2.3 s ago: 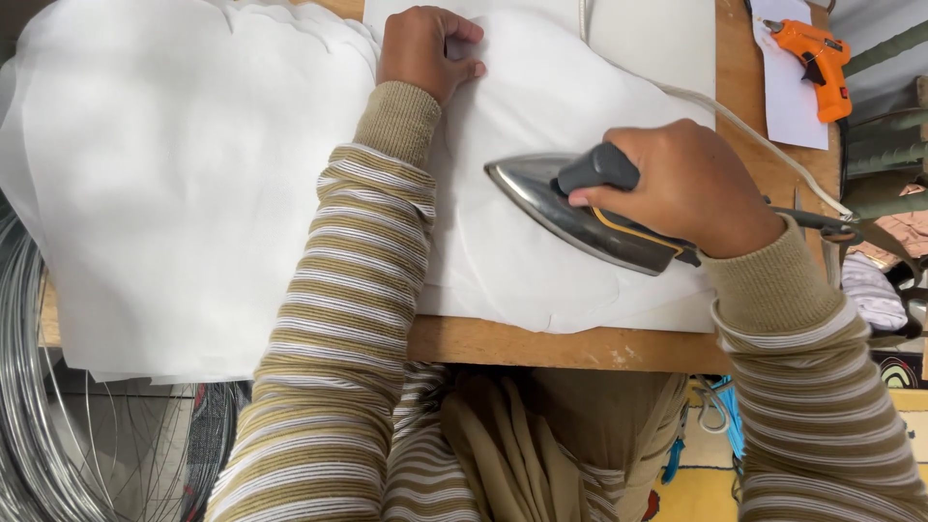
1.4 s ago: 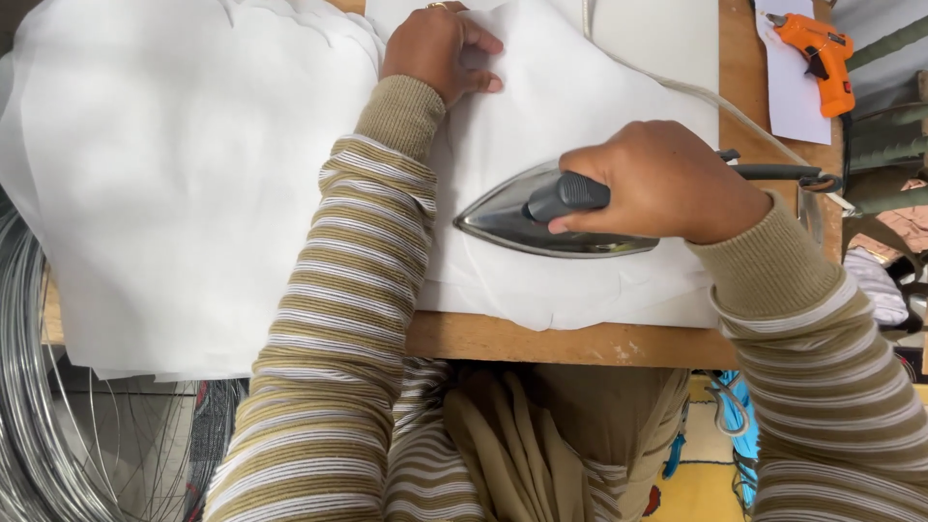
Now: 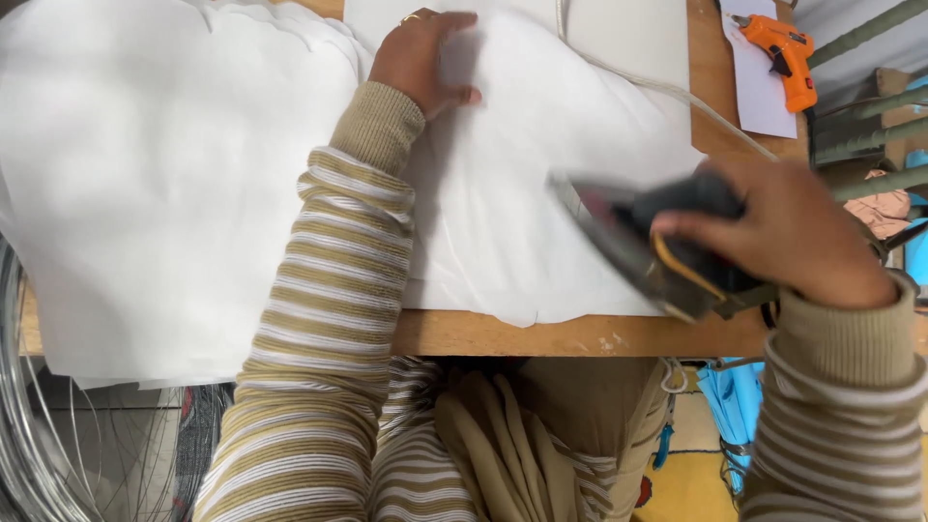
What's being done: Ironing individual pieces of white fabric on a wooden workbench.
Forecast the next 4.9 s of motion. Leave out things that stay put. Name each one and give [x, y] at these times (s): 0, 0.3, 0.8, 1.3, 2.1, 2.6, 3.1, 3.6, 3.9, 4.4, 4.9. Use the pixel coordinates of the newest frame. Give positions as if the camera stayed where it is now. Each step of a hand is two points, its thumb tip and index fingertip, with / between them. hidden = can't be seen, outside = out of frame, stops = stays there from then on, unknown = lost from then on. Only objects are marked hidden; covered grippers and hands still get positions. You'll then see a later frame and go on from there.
gray and steel clothes iron: [667, 239] [613, 155] [611, 165] [650, 169] [774, 222] [635, 172] [522, 151] [549, 122] [579, 106] [525, 212] [521, 159]
white petal-shaped fabric piece: [536, 174] [535, 177] [535, 177] [535, 177] [568, 175] [547, 207] [533, 218] [526, 199] stops
left hand: [479, 102]/[471, 21] [483, 195]/[473, 21] [478, 197]/[463, 32] [481, 196]/[466, 31] [512, 209]/[509, 167] [492, 302]/[499, 280] [488, 296]/[488, 275] [485, 290]/[484, 270] [450, 267]/[447, 245] [494, 360]/[491, 293] [493, 357]/[492, 293]
right hand: [654, 228]/[689, 220] [593, 102]/[627, 106] [593, 115]/[660, 126] [642, 117]/[680, 135] [779, 171]/[808, 165] [612, 144]/[669, 132] [490, 117]/[558, 114] [523, 69]/[575, 79] [564, 59]/[646, 61] [506, 220]/[563, 194] [495, 137]/[566, 122]

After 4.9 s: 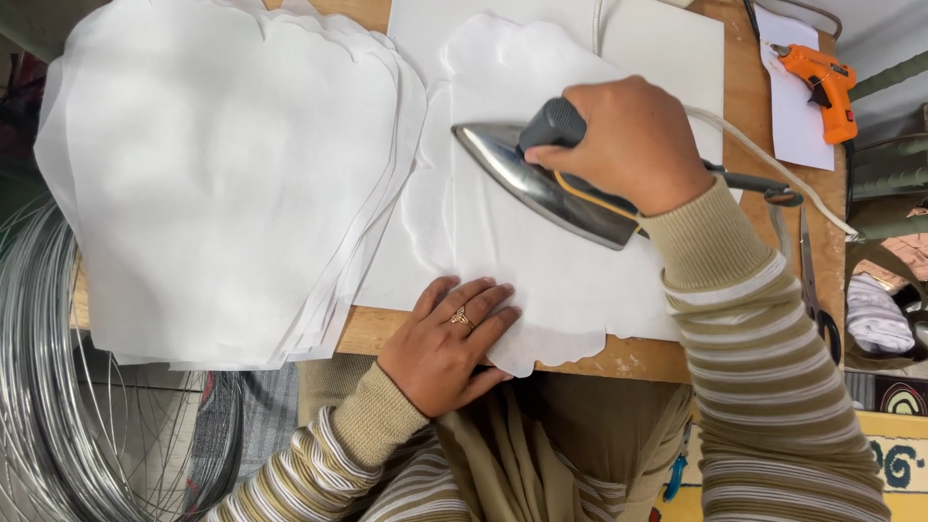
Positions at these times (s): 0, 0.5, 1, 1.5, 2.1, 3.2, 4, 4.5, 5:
gray and steel clothes iron: [554, 177] [583, 131] [643, 192] [638, 182] [722, 222] [639, 230] [633, 226] [617, 218] [580, 235]
white petal-shaped fabric piece: [558, 225] [558, 225] [558, 225] [558, 225] [590, 206] [264, 168] [252, 197] stops
left hand: [513, 371]/[515, 307] [508, 350]/[514, 305] [504, 346]/[515, 305] [508, 343]/[521, 302] [515, 314]/[518, 320] outside [360, 147]/[350, 81] [526, 347]/[507, 265] [526, 348]/[501, 266]
right hand: [529, 154]/[602, 144] [560, 81]/[618, 83] [620, 161]/[653, 151] [620, 140]/[687, 151] [722, 171]/[790, 197] [622, 192]/[681, 198] [616, 192]/[692, 202] [593, 201]/[651, 195] [573, 228]/[596, 199]

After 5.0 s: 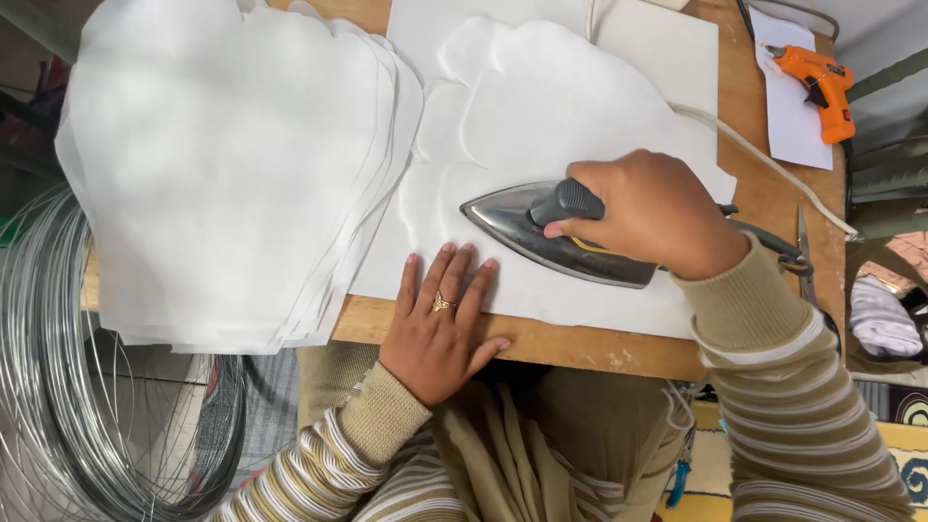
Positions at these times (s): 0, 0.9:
gray and steel clothes iron: [568, 232] [571, 255]
left hand: [515, 344]/[491, 262] [422, 234]/[462, 205]
right hand: [561, 224]/[585, 196] [565, 275]/[603, 247]

